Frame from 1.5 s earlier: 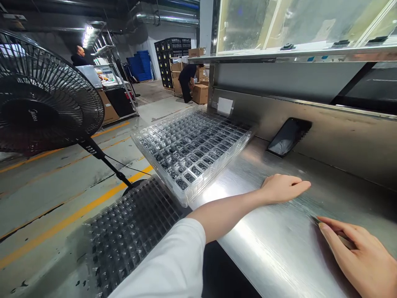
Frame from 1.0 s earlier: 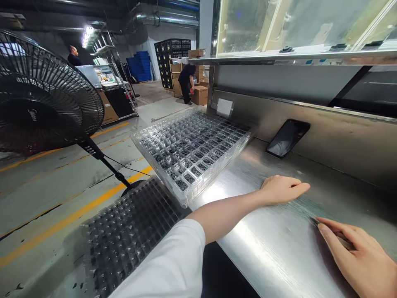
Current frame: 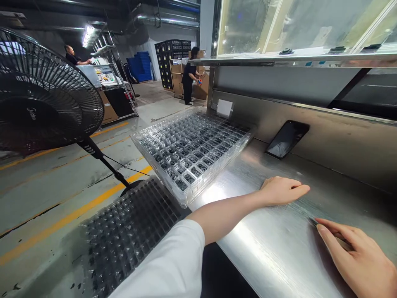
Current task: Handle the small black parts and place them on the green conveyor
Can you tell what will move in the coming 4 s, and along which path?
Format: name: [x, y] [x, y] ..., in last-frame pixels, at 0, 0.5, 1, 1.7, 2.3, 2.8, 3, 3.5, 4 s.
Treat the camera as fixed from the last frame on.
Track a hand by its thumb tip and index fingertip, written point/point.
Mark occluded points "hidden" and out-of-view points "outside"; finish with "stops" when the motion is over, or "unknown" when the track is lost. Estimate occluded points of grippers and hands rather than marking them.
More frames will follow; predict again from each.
craft knife with cream handle: [342, 241] [353, 247] [358, 252] [366, 260] stops
left hand: [311, 188]/[292, 196] [309, 186]/[291, 195] [314, 187]/[296, 197] [314, 188]/[295, 198] [312, 188]/[297, 200] [300, 166]/[310, 186] [288, 163]/[311, 181] [319, 166]/[299, 182] [328, 188]/[308, 195]
right hand: [318, 227]/[312, 221] [316, 223]/[312, 219] outside unknown

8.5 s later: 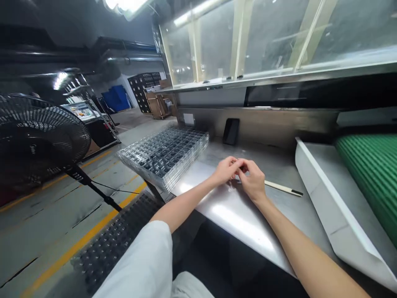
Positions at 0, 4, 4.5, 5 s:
craft knife with cream handle: [279, 187] hidden hidden [271, 174]
left hand: [242, 160]/[238, 164] [252, 168]/[258, 167] stops

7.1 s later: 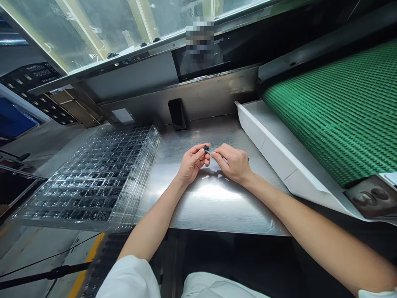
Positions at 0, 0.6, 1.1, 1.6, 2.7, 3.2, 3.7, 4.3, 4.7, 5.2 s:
craft knife with cream handle: [230, 158] [228, 158] [219, 163] [217, 159] hidden hidden hidden [227, 156] stops
small black plastic part: [207, 149] [178, 142] hidden hidden hidden hidden hidden hidden hidden hidden
small black plastic part: hidden [200, 161] [204, 159] [208, 158] [206, 156] [208, 154] [205, 152] stops
left hand: [207, 149]/[209, 145] [178, 138]/[179, 138] [187, 140]/[183, 145] [194, 145]/[192, 146] [209, 153]/[213, 155] [211, 153]/[211, 148] [206, 150]/[207, 148] stops
right hand: [214, 152]/[213, 157] [213, 152]/[215, 153] [200, 166]/[201, 161] [209, 158]/[207, 158] unknown

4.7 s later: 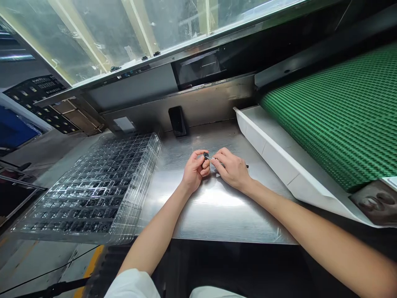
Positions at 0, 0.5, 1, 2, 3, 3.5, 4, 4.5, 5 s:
left hand: [207, 155]/[206, 153] [207, 156]/[206, 153] [207, 156]/[207, 153] [205, 154]/[206, 158] [122, 182]/[128, 186] [62, 194]/[69, 193] [59, 206]/[61, 207] [54, 223]/[57, 219] [70, 185]/[83, 181]
right hand: [212, 159]/[212, 162] [212, 159]/[212, 163] [213, 159]/[214, 162] [214, 160]/[217, 159] [212, 164]/[215, 166] [211, 167]/[214, 167] unknown

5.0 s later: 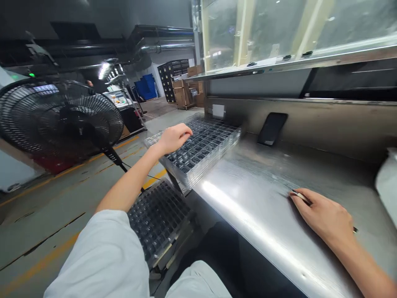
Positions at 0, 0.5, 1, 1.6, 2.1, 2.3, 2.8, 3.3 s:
craft knife with cream handle: [318, 202] [328, 202] [328, 208] [326, 206] [314, 201] [316, 202] [328, 209] [327, 209]
left hand: [187, 135]/[190, 136] [310, 156]/[313, 158] [290, 165]/[295, 167] [235, 124]/[239, 126] [162, 149]/[162, 150] [163, 150]/[164, 150] [163, 152]/[162, 150] [161, 147]/[162, 144]

